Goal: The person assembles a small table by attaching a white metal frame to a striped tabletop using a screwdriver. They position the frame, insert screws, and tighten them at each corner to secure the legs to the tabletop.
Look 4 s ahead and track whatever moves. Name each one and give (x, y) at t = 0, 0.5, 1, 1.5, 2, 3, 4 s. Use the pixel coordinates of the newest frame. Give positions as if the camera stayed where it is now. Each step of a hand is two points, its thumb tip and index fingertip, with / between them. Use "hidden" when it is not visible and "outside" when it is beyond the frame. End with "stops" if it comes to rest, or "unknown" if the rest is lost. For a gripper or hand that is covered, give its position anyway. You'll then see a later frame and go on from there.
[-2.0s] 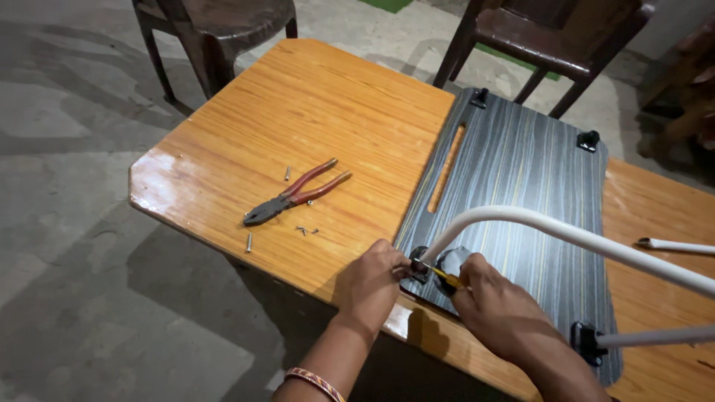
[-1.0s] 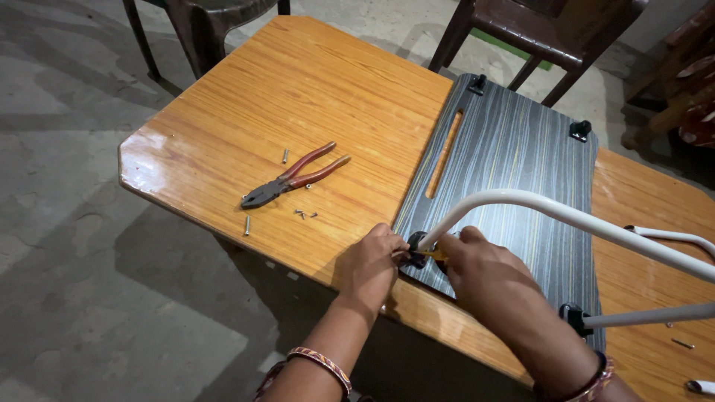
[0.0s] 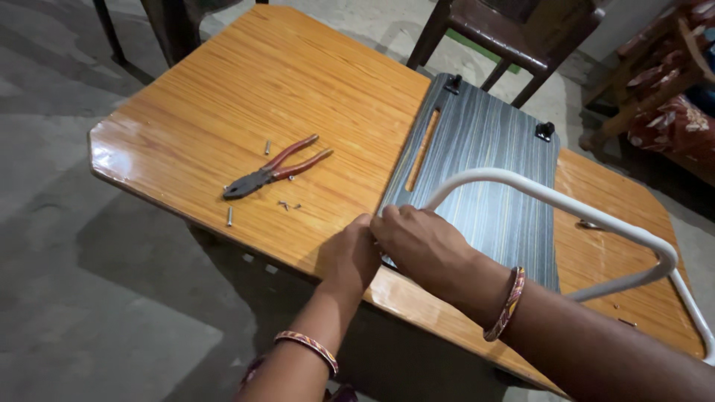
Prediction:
right hand: (394, 243)/(393, 233) (404, 226)/(410, 233) (401, 231)/(397, 227) (406, 232)/(411, 223) (405, 233)/(399, 229) (400, 234)/(407, 233) (404, 231)/(405, 231)

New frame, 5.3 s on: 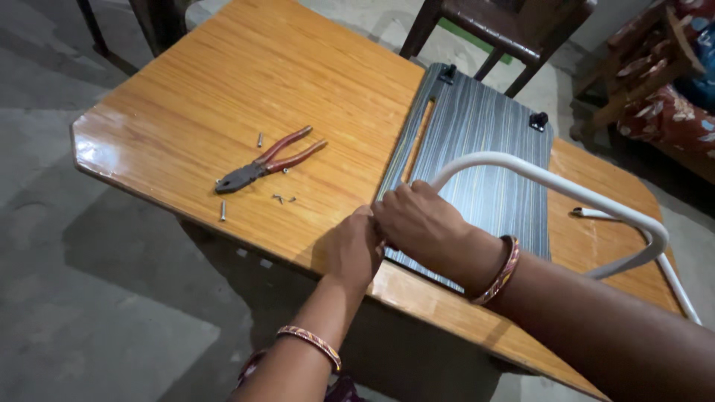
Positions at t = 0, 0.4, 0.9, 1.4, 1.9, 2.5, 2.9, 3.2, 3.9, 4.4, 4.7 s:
left hand: (386, 231)/(381, 223) (382, 224)/(378, 229) (377, 228)/(378, 233) (378, 226)/(378, 236) (377, 218)/(384, 231) (377, 226)/(377, 233) (370, 236)/(382, 234) (375, 230)/(383, 234) (379, 223)/(377, 229) (374, 229)/(381, 233) (374, 230)/(377, 236)
right hand: (392, 227)/(397, 217) (400, 220)/(401, 224) (403, 232)/(411, 225) (421, 241)/(411, 234) (410, 232)/(411, 229) (417, 243)/(412, 236) (413, 236)/(420, 239) (417, 245)/(420, 238) (410, 236)/(409, 232) (401, 247)/(412, 245) (413, 242)/(411, 241)

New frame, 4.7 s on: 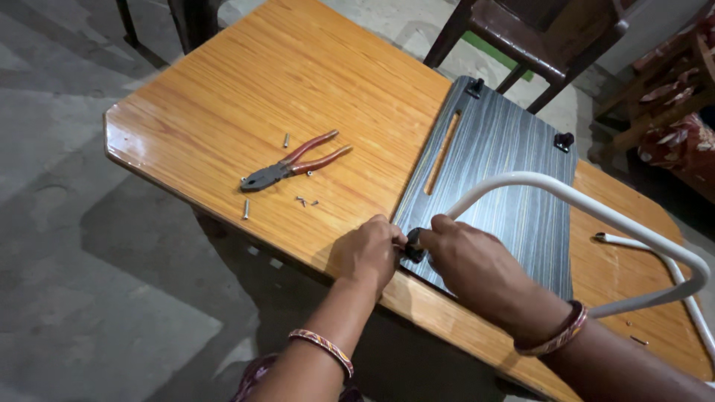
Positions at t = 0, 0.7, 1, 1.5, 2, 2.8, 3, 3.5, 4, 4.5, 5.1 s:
yellow-handled screwdriver: hidden hidden hidden hidden hidden hidden hidden hidden hidden (461, 271) (447, 230)
left hand: (394, 238)/(397, 244) (396, 244)/(402, 237) (391, 250)/(400, 242) (393, 247)/(398, 238) (410, 227)/(408, 215) (416, 223)/(420, 234) (418, 232)/(422, 243) (418, 239)/(418, 233) (427, 244)/(430, 245) (400, 234)/(419, 220) (406, 264)/(404, 197)
right hand: (435, 252)/(434, 250) (437, 256)/(427, 241) (439, 253)/(428, 242) (439, 250)/(425, 245) (407, 237)/(417, 229) (439, 247)/(431, 236) (435, 236)/(434, 233) (427, 236)/(440, 239) (450, 247)/(446, 241) (479, 264)/(487, 278) (454, 242)/(452, 236)

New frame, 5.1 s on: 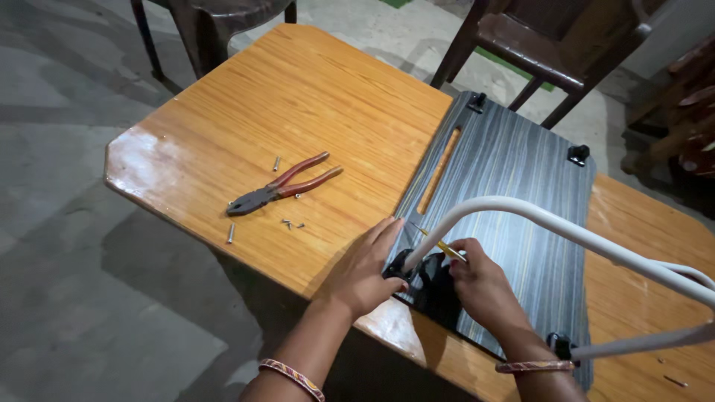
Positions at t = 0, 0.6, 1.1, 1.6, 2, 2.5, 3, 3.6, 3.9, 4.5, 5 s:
yellow-handled screwdriver: (447, 249) (418, 237) (405, 233) (449, 244) (447, 247) (444, 253) stops
left hand: (403, 287)/(399, 218) (401, 286)/(389, 225) (408, 284)/(407, 244) (414, 285)/(417, 246) (412, 291)/(418, 251) (412, 293)/(413, 256) (417, 290)/(419, 260) (398, 283)/(419, 265) (404, 275)/(413, 251) (402, 269)/(413, 246) (392, 285)/(415, 236)
right hand: (454, 262)/(453, 255) (429, 256)/(436, 256) (412, 243)/(413, 248) (448, 256)/(451, 260) (429, 266)/(444, 240) (425, 278)/(442, 264) (417, 281)/(438, 261) (413, 283)/(437, 262) (415, 284)/(435, 256) (412, 287)/(434, 259) (425, 276)/(434, 262)

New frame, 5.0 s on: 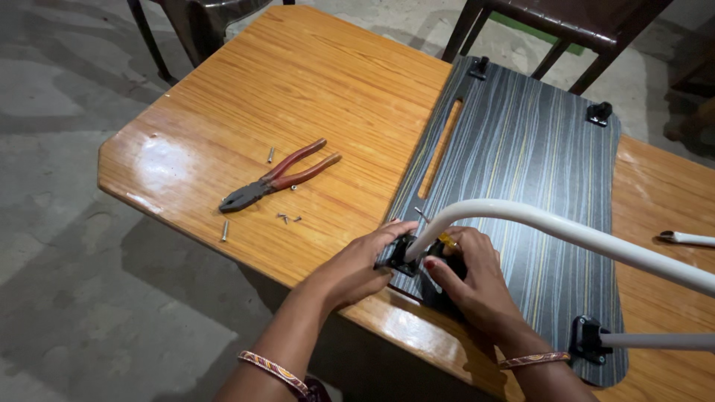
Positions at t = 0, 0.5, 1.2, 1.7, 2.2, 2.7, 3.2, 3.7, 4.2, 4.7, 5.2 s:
yellow-handled screwdriver: (446, 239) (465, 280) (418, 259) (415, 255) hidden hidden hidden hidden (418, 261) (448, 260) (447, 264)
left hand: (393, 278)/(417, 224) (405, 278)/(416, 216) (409, 270)/(409, 218) (403, 267)/(408, 219) (408, 267)/(413, 216) (399, 262)/(409, 218) (394, 261)/(408, 219) (371, 233)/(380, 208) (306, 215)/(309, 216) (307, 209)/(313, 209) (378, 243)/(392, 240)
right hand: (430, 266)/(441, 250) (476, 299)/(469, 273) (436, 270)/(414, 250) (442, 270)/(420, 250) (436, 277)/(418, 255) (444, 269)/(412, 252) (442, 273)/(417, 260) (423, 265)/(422, 259) (422, 267)/(441, 265) (458, 266)/(471, 274) (469, 279)/(459, 273)

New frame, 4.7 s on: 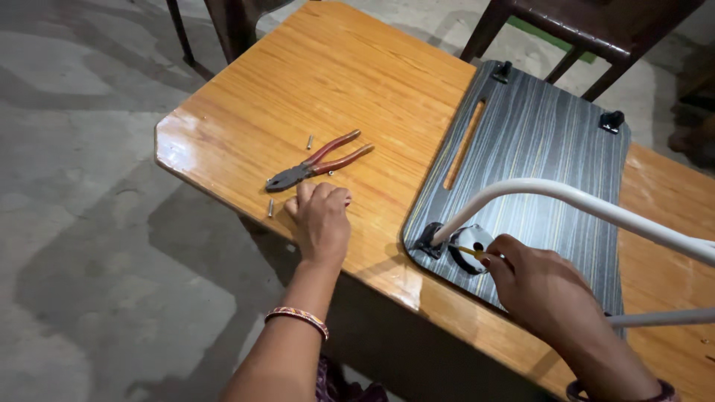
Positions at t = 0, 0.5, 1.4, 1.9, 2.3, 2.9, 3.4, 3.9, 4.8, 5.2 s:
yellow-handled screwdriver: (476, 255) (471, 259) (478, 248) (490, 245) (475, 249) (467, 244) (462, 244) (468, 239) (478, 245) (477, 244)
small metal screw: hidden (421, 244) (437, 255) (455, 249) (442, 259) hidden hidden hidden hidden hidden
left hand: (344, 200)/(349, 200) (409, 235)/(423, 233) (434, 250)/(423, 234) (412, 250)/(426, 231) (425, 260)/(449, 240) (434, 252)/(453, 238) (432, 259)/(448, 234) (427, 263)/(433, 255) (435, 259)/(433, 251) (430, 255)/(433, 248)
right hand: (486, 260)/(495, 269) (492, 274)/(481, 268) (445, 260)/(442, 256) (461, 257)/(456, 255) (450, 257)/(451, 255) (440, 260)/(450, 259) (443, 260)/(448, 259) (446, 255)/(457, 259) (454, 249)/(464, 236) (452, 252)/(478, 225)

